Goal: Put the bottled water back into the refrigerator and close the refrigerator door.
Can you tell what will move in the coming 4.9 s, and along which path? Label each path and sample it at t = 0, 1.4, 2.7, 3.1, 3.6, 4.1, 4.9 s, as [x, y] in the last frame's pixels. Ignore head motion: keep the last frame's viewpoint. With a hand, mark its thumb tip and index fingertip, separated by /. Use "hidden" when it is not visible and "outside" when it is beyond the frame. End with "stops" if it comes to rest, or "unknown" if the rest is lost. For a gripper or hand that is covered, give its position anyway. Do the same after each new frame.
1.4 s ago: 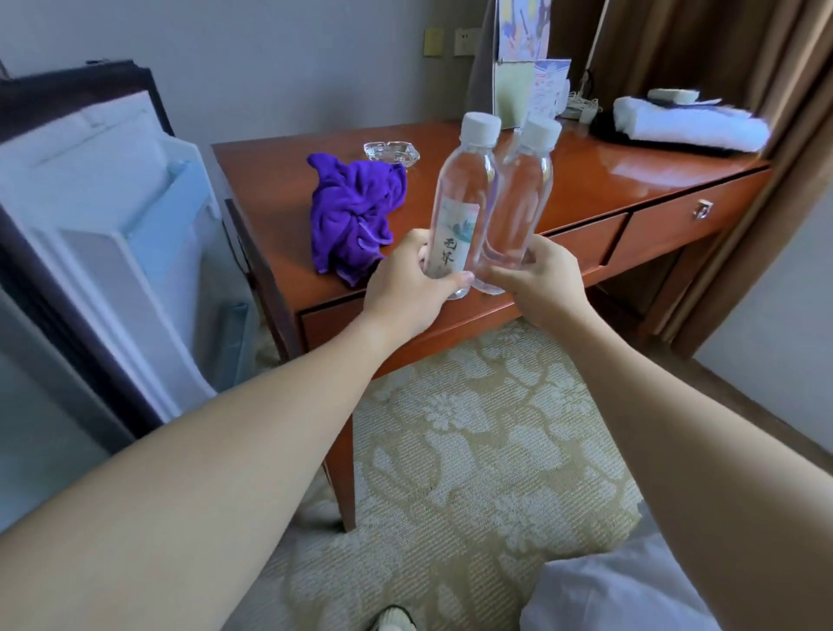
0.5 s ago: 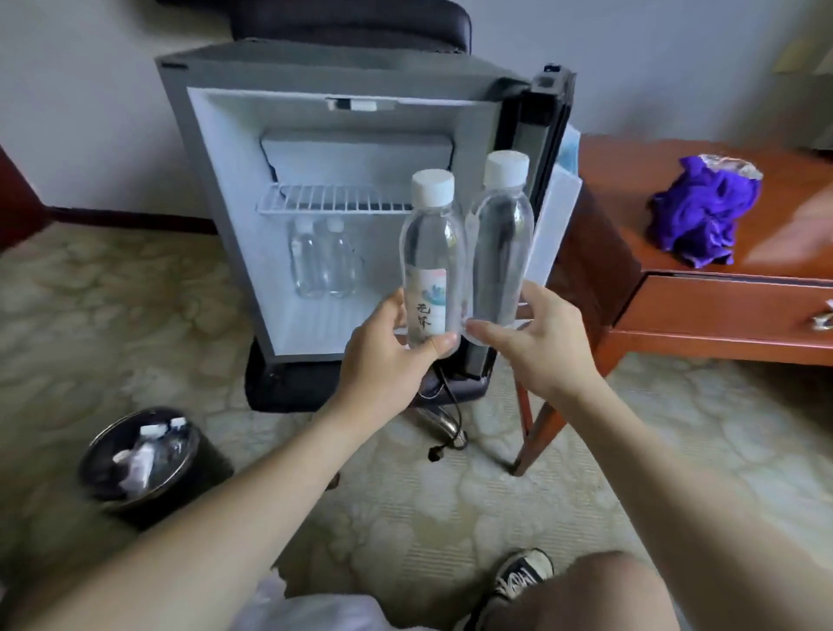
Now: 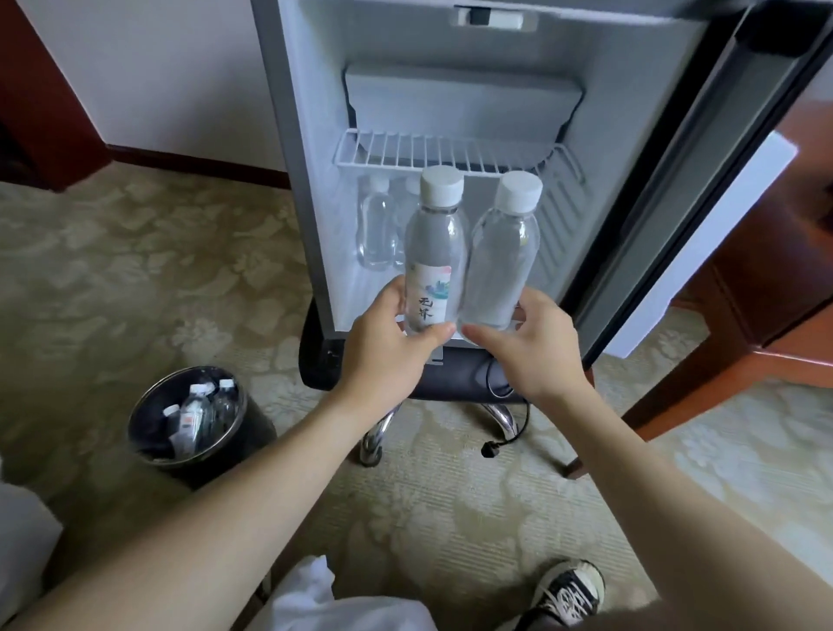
clear water bottle with white cap: [435, 258] [442, 229] [446, 219] [464, 205] stops
clear water bottle with white cap: [501, 258] [480, 252] [475, 230] [475, 226] hidden hidden hidden
mini fridge door: [696, 208] [696, 208] [696, 208] [696, 208] [696, 208] [684, 212] [676, 233]
gray mini fridge: [456, 163] [456, 163] [456, 163] [456, 163] [456, 163] [456, 163] [414, 177]
left hand: [454, 323]/[431, 287] [449, 289]/[422, 288] [442, 263]/[428, 270] [456, 267]/[438, 262] [539, 186]/[509, 167] outside outside/[804, 14]
right hand: [466, 322]/[485, 309] [456, 291]/[479, 277] [457, 266]/[490, 248] [462, 267]/[498, 251] [549, 185]/[610, 139] [784, 5]/outside outside/[788, 19]

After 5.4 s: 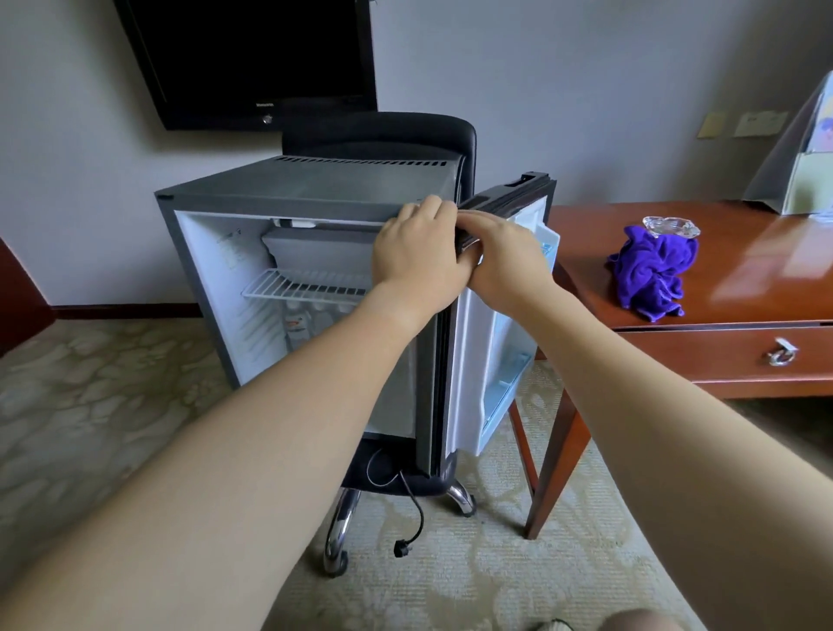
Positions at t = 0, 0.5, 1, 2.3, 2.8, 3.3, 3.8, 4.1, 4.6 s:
mini fridge door: [495, 332] [478, 340] [472, 351] [500, 391] [520, 396] [533, 396] [557, 402] [578, 398] [596, 397]
gray mini fridge: [319, 306] [306, 306] [306, 301] [305, 307] [305, 310] [311, 301] [324, 301] [334, 303] [346, 305]
black swivel chair: [377, 468] [365, 483] [374, 491] [348, 476] [360, 474] [367, 468] [376, 466] [392, 464] [408, 456]
left hand: [469, 236]/[447, 219] [425, 259]/[391, 237] [453, 253]/[412, 226] [451, 271]/[430, 249] [478, 270]/[455, 246] [499, 272]/[477, 246] [526, 275]/[510, 245] [550, 269]/[531, 239] [572, 257]/[555, 233]
right hand: [469, 255]/[438, 225] [422, 273]/[398, 225] [452, 268]/[449, 205] [456, 282]/[485, 250] [481, 283]/[514, 252] [501, 283]/[535, 252] [542, 312]/[572, 264] [571, 308]/[602, 263] [591, 309]/[624, 252]

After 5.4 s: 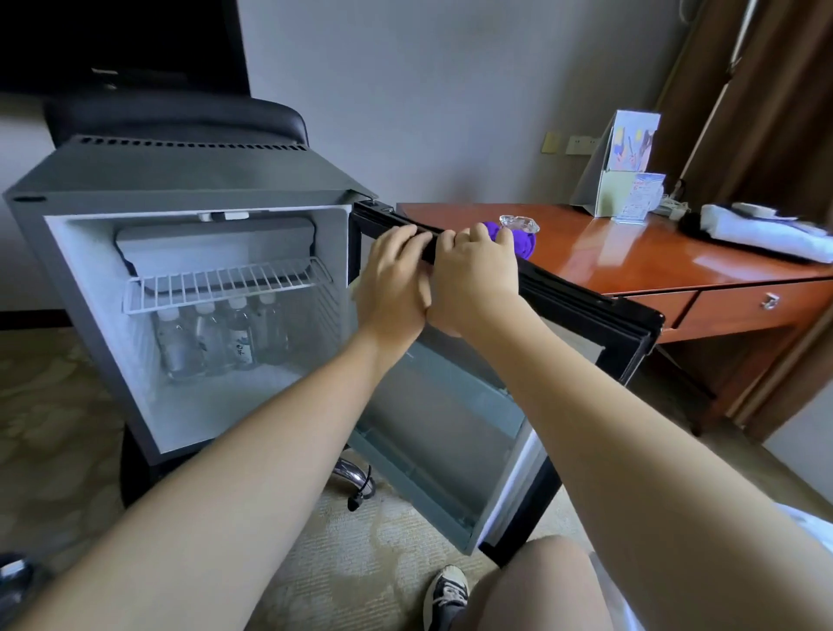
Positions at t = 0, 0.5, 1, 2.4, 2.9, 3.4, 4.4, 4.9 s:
mini fridge door: [462, 390] [459, 405] [435, 430] [333, 469] [274, 436] [253, 418] [221, 348] [221, 326]
gray mini fridge: [221, 293] [201, 298] [196, 304] [169, 320] [173, 315] [177, 317] [200, 288] [203, 280]
black swivel chair: [163, 475] [137, 491] [113, 486] [198, 515] [153, 515] [135, 512] [203, 467] [191, 448]
left hand: [417, 265]/[424, 242] [442, 280]/[414, 235] [415, 268]/[384, 238] [323, 284]/[341, 261] [261, 289]/[264, 300] [215, 295]/[196, 309] [141, 272]/[134, 249] [128, 243]/[129, 225]
right hand: [428, 275]/[448, 235] [444, 299]/[452, 259] [416, 302]/[420, 289] [321, 285]/[322, 282] [285, 262]/[294, 268] [252, 259]/[252, 239] [158, 243]/[178, 215] [152, 230]/[178, 205]

